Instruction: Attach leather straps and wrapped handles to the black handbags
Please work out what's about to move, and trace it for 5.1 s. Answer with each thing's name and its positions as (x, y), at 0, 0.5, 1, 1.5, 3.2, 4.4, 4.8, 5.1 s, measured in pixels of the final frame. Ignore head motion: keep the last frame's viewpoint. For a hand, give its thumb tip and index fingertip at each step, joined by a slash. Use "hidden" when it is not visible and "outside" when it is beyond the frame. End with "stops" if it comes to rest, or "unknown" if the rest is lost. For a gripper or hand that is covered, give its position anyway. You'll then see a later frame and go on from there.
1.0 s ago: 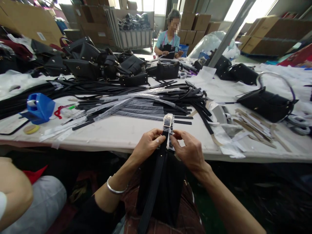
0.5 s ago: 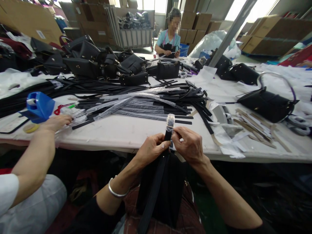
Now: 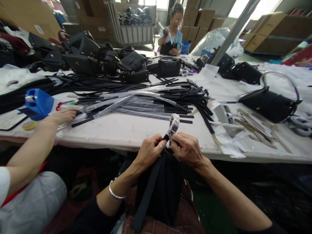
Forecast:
black handbag: (160, 189) (161, 183) (159, 186) (158, 183) (159, 157) hidden hidden hidden
plastic-wrapped black handle strap: (174, 124) (170, 122) (162, 129) (168, 120) (164, 120) hidden hidden hidden
left hand: (165, 140)/(163, 147) (165, 131)/(166, 132) (155, 146)/(156, 150) (158, 151)/(158, 156) unknown
right hand: (175, 141)/(176, 148) (173, 136)/(171, 140) (168, 147)/(171, 153) (172, 160)/(177, 168) (175, 161)/(171, 149) (256, 56)/(243, 68) (142, 130)/(140, 125) (147, 137)/(145, 138)

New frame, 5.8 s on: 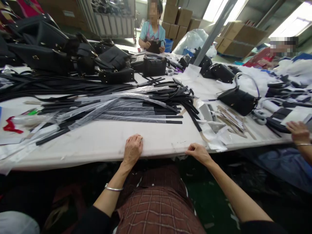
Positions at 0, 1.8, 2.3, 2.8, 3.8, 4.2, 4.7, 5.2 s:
black handbag with gold clasp: (113, 58) (110, 59) (113, 60) (102, 58) (151, 142) (154, 148) (153, 144) (150, 144)
left hand: (142, 141)/(143, 139) (110, 73)/(108, 70) (108, 65)/(108, 67) (53, 27)/(51, 30) (111, 150)/(112, 146) (106, 150)/(103, 143) (119, 158)/(115, 148) (126, 152)/(119, 139)

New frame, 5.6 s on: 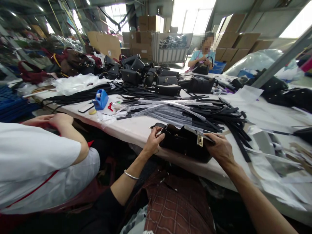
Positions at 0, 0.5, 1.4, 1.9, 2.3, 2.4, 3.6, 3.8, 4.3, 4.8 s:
black handbag with gold clasp: (184, 143) (190, 144) (187, 146) (190, 146) (178, 147) (175, 149) (180, 131) (184, 130) stops
plastic-wrapped black handle strap: hidden hidden hidden hidden hidden hidden (153, 110) (156, 112) (179, 136) (236, 148)
left hand: (165, 134)/(163, 126) (159, 119)/(159, 113) (182, 141)/(182, 138) (178, 132)/(180, 133) (167, 99)/(171, 96) (138, 67)/(151, 76) (143, 119)/(144, 118) (146, 121)/(145, 123) (156, 148)/(158, 148) (171, 155)/(172, 155)
right hand: (203, 139)/(203, 137) (205, 124)/(205, 132) (202, 131)/(199, 133) (196, 137)/(198, 135) (186, 147)/(191, 154) (185, 147)/(182, 152) (173, 139)/(171, 141) (169, 142)/(169, 145) (199, 132)/(169, 127) (307, 144)/(270, 130)

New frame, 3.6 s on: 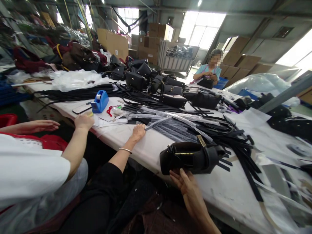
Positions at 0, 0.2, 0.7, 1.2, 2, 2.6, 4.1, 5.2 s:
black handbag with gold clasp: (190, 158) (196, 158) (196, 158) (196, 158) (196, 158) (196, 158) (196, 158) (184, 160)
plastic-wrapped black handle strap: (157, 122) (161, 126) (209, 191) (292, 226) (219, 174) (226, 188) (228, 190) (226, 191)
left hand: (145, 131)/(145, 130) (149, 136)/(147, 137) (177, 211)/(175, 202) (184, 201)/(183, 197) (168, 172)/(172, 165) (175, 180)/(179, 170) (173, 164)/(170, 175) (183, 158)/(176, 148)
right hand: (182, 169)/(178, 169) (178, 173)/(175, 172) (243, 198)/(188, 166) outside (244, 168)/(238, 178) (184, 190)/(180, 175) (182, 182)/(180, 169) (190, 157)/(190, 149)

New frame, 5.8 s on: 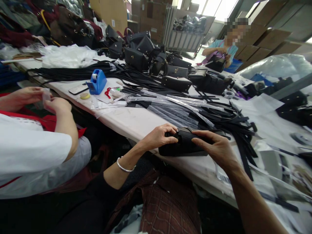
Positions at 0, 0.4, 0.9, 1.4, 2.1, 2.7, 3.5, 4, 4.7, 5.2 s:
plastic-wrapped black handle strap: (222, 174) (226, 162) (224, 157) (206, 165) (202, 164) (195, 164) (196, 171) (199, 166) (197, 165) (201, 168)
left hand: (178, 141)/(177, 139) (171, 141)/(172, 130) (171, 140)/(171, 132) (172, 138)/(170, 133) (172, 139)/(171, 133) (178, 142)/(174, 135) (172, 141)/(168, 137) (169, 143)/(167, 140) (165, 140)/(165, 140) (157, 148)/(156, 149)
right hand: (193, 139)/(193, 133) (183, 141)/(181, 135) (176, 140)/(175, 143) (179, 136)/(180, 132) (173, 135)/(177, 135) (175, 135)/(181, 139) (170, 133)/(182, 141) (171, 138)/(179, 142) (169, 142)/(168, 139) (169, 143)/(170, 139)

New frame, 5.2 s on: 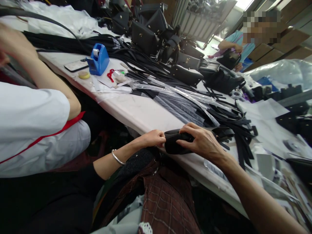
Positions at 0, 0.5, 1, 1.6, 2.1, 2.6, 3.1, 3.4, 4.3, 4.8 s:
black handbag with gold clasp: (189, 141) (188, 142) (189, 141) (195, 141) (197, 142) (195, 140) (195, 139) (195, 138) (218, 146) (223, 149)
plastic-wrapped black handle strap: (213, 169) (213, 164) (206, 158) (208, 138) (210, 138) (208, 133) (209, 136) (210, 138) (240, 165) (199, 142)
left hand: (164, 142)/(163, 143) (151, 147)/(150, 147) (178, 139)/(177, 138) (182, 142)/(182, 141) (181, 143)/(182, 142) (181, 137)/(180, 136) (181, 137)/(179, 134) (183, 137)/(180, 134) (215, 142)/(216, 132) (224, 176)/(233, 175)
right hand: (179, 140)/(180, 135) (180, 140)/(180, 135) (188, 140)/(193, 126) (188, 143)/(189, 142) (188, 143)/(190, 144) (188, 139)/(188, 136) (186, 138)/(187, 134) (187, 139)/(187, 133) (221, 171)/(212, 166) (241, 185)/(242, 184)

